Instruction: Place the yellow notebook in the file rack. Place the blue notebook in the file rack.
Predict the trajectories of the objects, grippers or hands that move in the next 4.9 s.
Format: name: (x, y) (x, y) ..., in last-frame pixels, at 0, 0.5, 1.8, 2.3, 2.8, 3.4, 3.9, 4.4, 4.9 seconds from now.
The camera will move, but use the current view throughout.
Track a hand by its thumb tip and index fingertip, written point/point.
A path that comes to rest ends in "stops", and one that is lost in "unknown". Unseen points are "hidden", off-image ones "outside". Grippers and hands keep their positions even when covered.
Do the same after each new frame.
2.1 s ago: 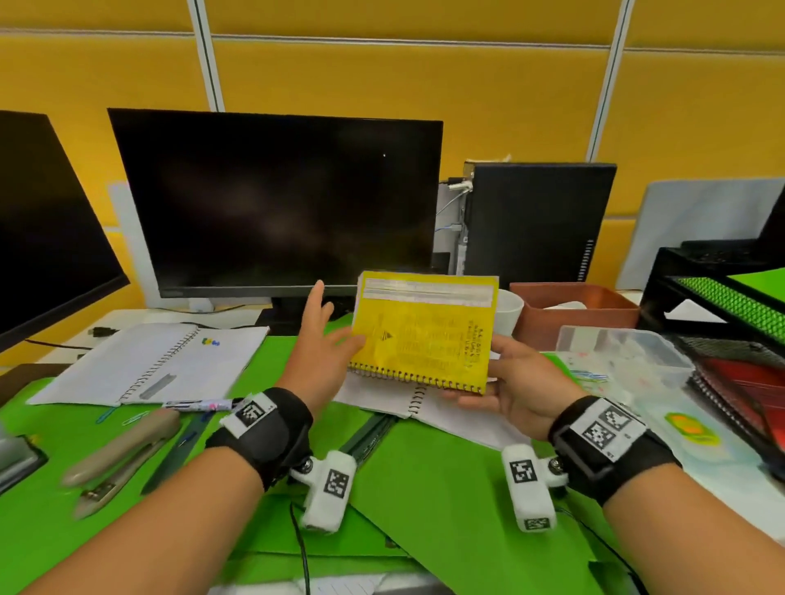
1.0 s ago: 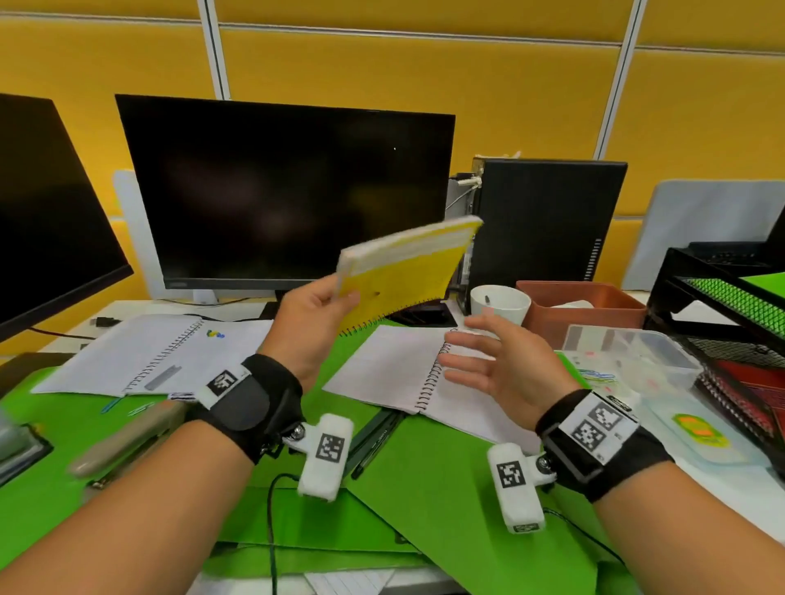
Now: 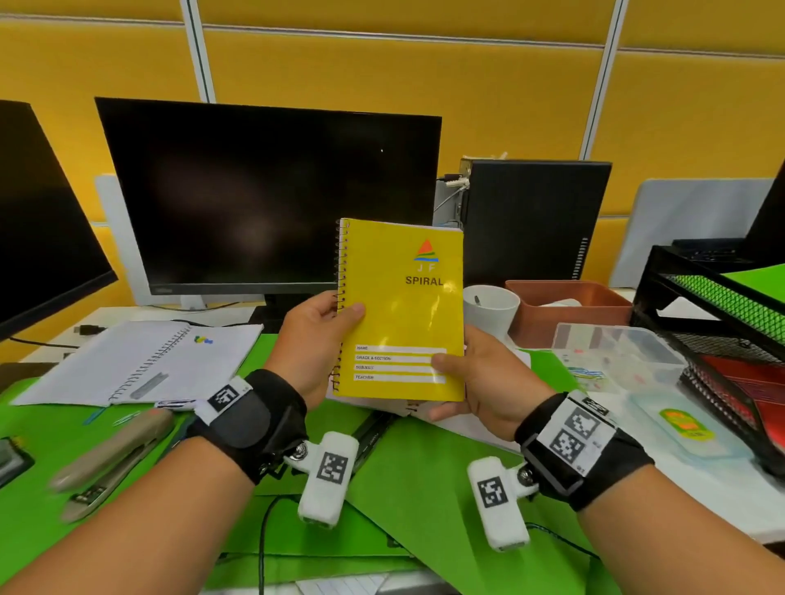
yellow spiral notebook: (401, 310) (468, 307) outside outside outside (746, 379) stops
blue spiral notebook: (423, 411) (423, 411) (423, 411) (423, 411) (423, 411) (423, 411) (423, 411) (424, 377) (423, 367)
left hand: (358, 309)/(367, 296) (425, 328)/(431, 315) (782, 408)/(742, 379) outside outside/(784, 403) (479, 345)/(477, 321) (369, 345)/(371, 338) (351, 343)/(356, 334) (352, 345)/(352, 330)
right hand: (430, 355)/(421, 326) (499, 343)/(494, 329) outside outside outside (614, 342)/(609, 334) (520, 336)/(524, 334) (525, 348)/(523, 343) (497, 369)/(480, 330)

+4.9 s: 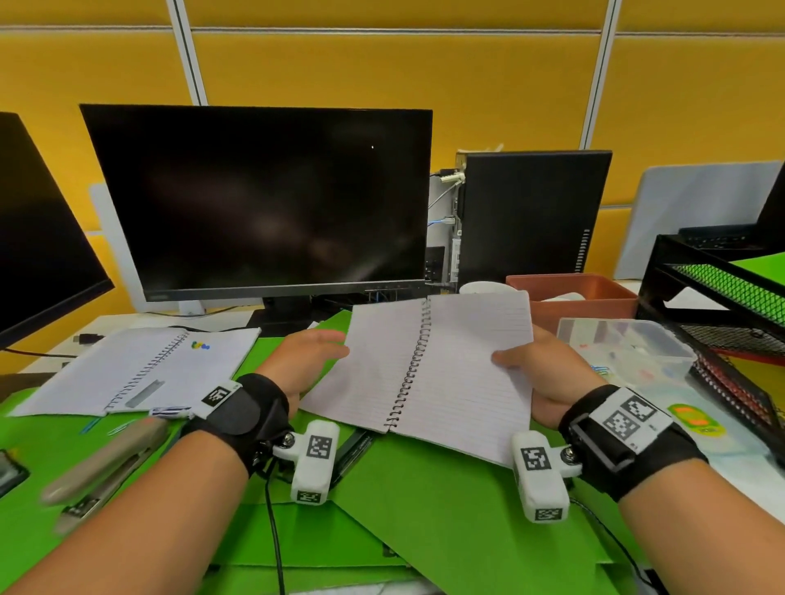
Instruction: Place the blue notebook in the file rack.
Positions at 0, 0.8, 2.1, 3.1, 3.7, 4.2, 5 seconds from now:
blue spiral notebook: (420, 368) (457, 335) (675, 352) outside outside outside outside
left hand: (347, 347)/(348, 331) (371, 299)/(403, 316) (633, 378)/(630, 380) outside outside outside (465, 346)/(468, 349)
right hand: (495, 368)/(478, 328) (506, 343)/(505, 311) (733, 384)/(715, 374) outside outside outside (595, 358)/(591, 347)

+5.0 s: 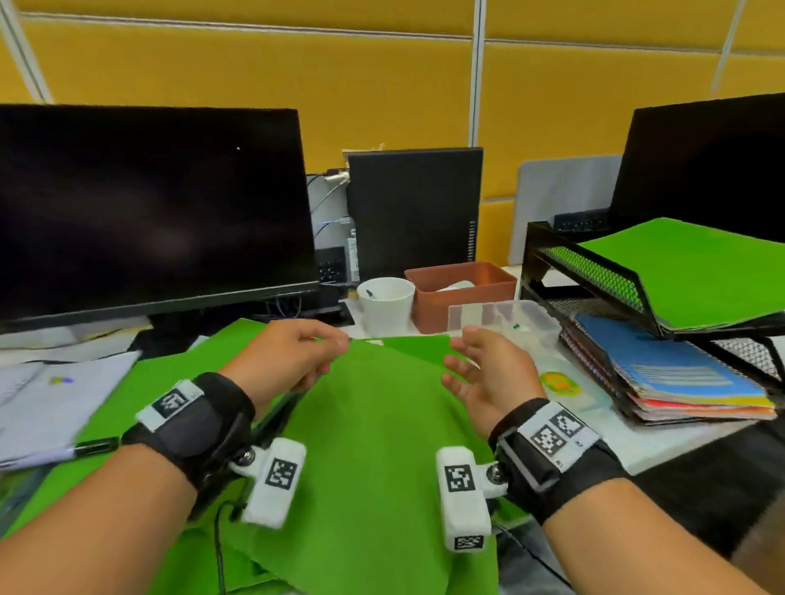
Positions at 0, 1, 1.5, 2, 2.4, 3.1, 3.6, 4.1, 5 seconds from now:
thin black pen: hidden (273, 473) (289, 471) (307, 470) (326, 405) hidden hidden (330, 280) hidden
white marker with black cap: (59, 455) (53, 457) (51, 458) (72, 449) (126, 381) (301, 288) (331, 251) (389, 259) hidden
left hand: (344, 344)/(347, 347) (138, 406)/(144, 409) (70, 434)/(93, 422) (106, 416)/(111, 416) (157, 394)/(178, 369) (311, 278)/(316, 272) (318, 245)/(320, 241) (311, 263)/(313, 257) (113, 315)/(118, 320)
right hand: (463, 341)/(459, 331) (265, 419)/(267, 420) (272, 438)/(278, 438) (274, 439)/(278, 432) (316, 384)/(304, 387) (385, 293)/(379, 284) (365, 269)/(352, 273) (408, 247)/(404, 250) (229, 288)/(242, 288)

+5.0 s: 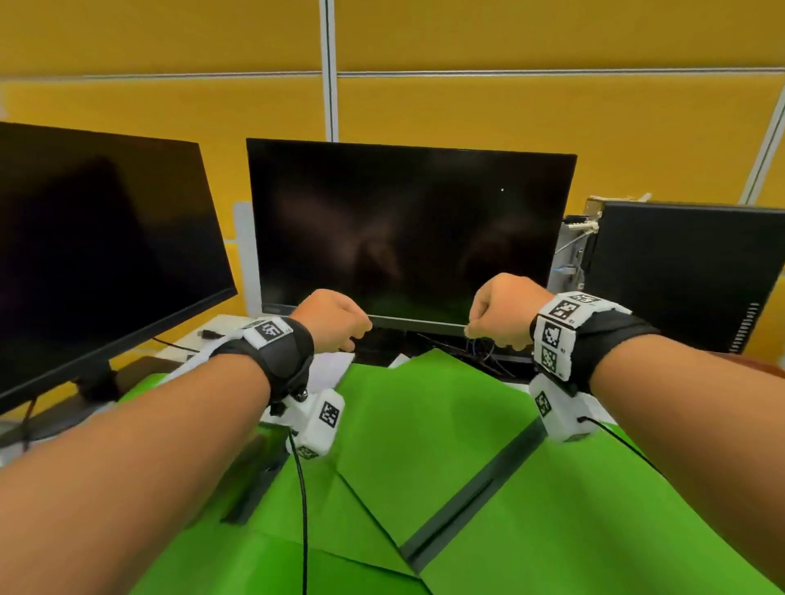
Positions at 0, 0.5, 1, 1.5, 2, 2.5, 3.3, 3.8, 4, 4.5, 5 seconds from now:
left hand: (364, 325)/(366, 331) (263, 363)/(256, 367) (287, 360)/(291, 354) (301, 369)/(289, 365) (300, 364)/(297, 365) (484, 331)/(483, 331) outside outside outside (603, 349)/(602, 360) (320, 336)/(324, 343)
right hand: (467, 327)/(478, 330) (326, 349)/(327, 349) (299, 361)/(311, 362) (309, 354)/(310, 353) (332, 360)/(332, 363) (542, 329)/(540, 335) outside outside outside (666, 360)/(649, 363) (401, 374)/(400, 364)

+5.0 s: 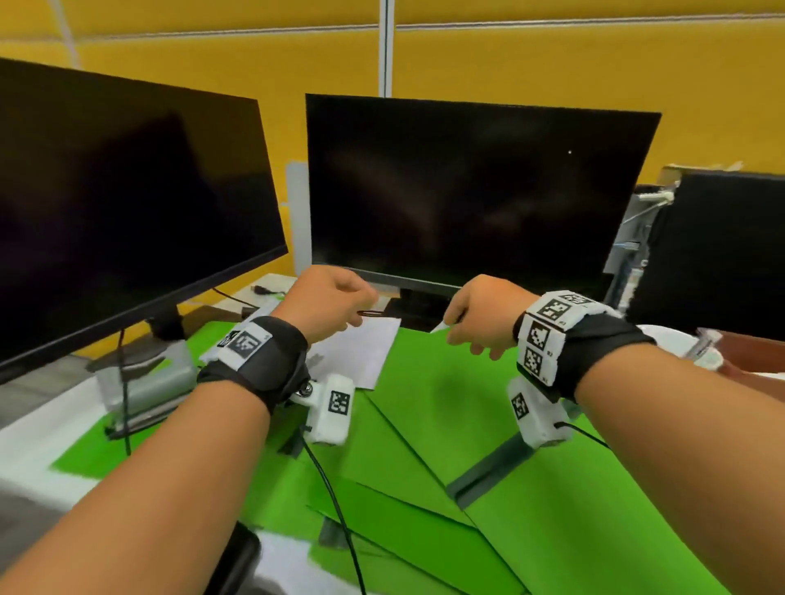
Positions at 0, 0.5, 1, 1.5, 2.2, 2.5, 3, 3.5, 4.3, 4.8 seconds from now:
left hand: (371, 293)/(374, 300) (279, 341)/(287, 346) (294, 340)/(298, 343) (297, 329)/(303, 329) (289, 334)/(296, 333) (303, 311)/(311, 318) (514, 286)/(520, 294) outside outside (773, 360)/outside
right hand: (448, 335)/(446, 326) (343, 367)/(336, 363) (331, 393)/(336, 383) (303, 330)/(310, 331) (315, 419)/(323, 402) (332, 395)/(338, 391) (528, 361)/(532, 360) outside outside outside

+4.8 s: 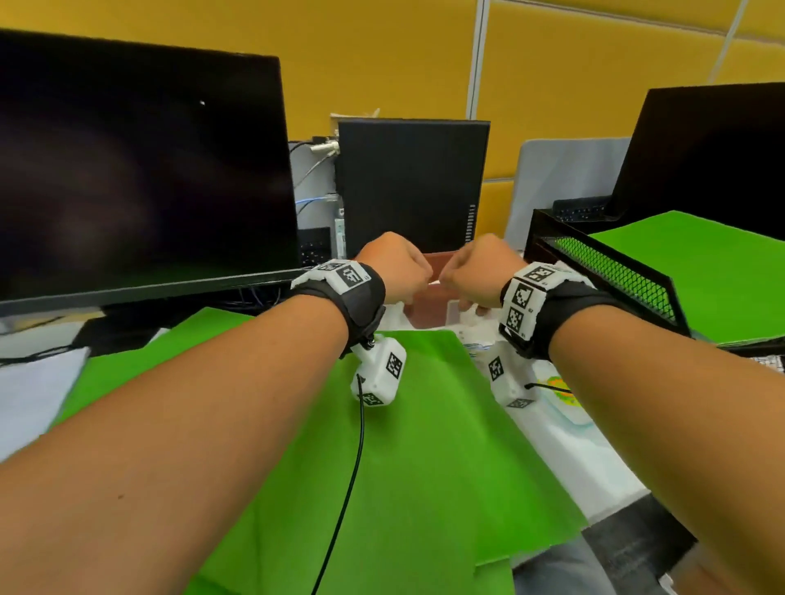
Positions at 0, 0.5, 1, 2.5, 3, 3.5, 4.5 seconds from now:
beige stapler: hidden hidden outside (308, 246) (411, 204) (452, 245) (425, 268)
left hand: (421, 275)/(433, 284) (38, 313)/(61, 304) outside (314, 266)/(301, 231) (407, 219)/(396, 194) (434, 261)/(431, 261) (351, 228)/(355, 227)
right hand: (447, 275)/(442, 286) (154, 336)/(153, 342) outside (314, 254)/(320, 240) (410, 212)/(424, 194) (447, 247)/(464, 243) (368, 212)/(371, 222)

